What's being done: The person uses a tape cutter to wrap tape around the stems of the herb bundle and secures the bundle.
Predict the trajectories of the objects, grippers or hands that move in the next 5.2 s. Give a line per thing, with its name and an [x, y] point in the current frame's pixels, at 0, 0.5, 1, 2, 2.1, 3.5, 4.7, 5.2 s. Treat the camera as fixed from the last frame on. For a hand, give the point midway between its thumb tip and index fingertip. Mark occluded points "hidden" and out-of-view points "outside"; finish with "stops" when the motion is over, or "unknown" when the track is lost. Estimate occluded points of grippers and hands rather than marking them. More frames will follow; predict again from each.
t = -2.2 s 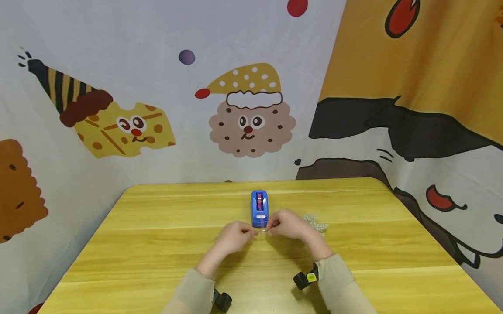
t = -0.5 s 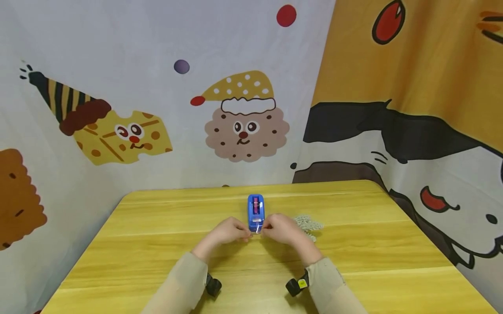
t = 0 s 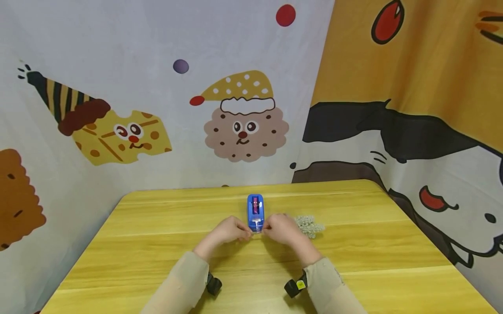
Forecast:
left hand: [252, 237] [251, 235] [251, 234] [252, 231] [252, 232] [249, 204] [252, 201] [251, 201]

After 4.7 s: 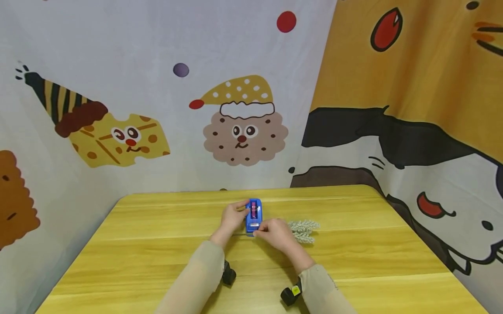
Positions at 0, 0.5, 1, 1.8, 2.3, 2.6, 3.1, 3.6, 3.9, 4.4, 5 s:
left hand: [250, 205] [250, 205] [250, 205] [250, 205] [250, 205] [250, 205] [250, 205] [250, 204] [248, 203] [249, 225] [251, 230]

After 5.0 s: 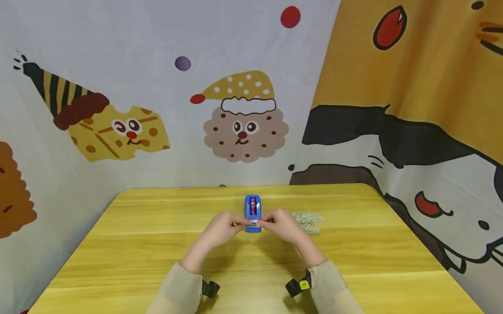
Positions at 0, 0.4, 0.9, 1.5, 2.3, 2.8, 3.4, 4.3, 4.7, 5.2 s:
pale green herb bundle: [298, 222] [299, 223] [297, 223] [295, 222] [296, 221] [295, 221] [296, 221] [301, 231] [302, 236] [302, 240]
left hand: [250, 226] [249, 226] [247, 225] [248, 224] [248, 223] [248, 223] [248, 224] [251, 233] [251, 243] [250, 249]
right hand: [261, 227] [261, 223] [258, 230] [256, 229] [257, 224] [256, 223] [256, 224] [262, 235] [264, 242] [264, 248]

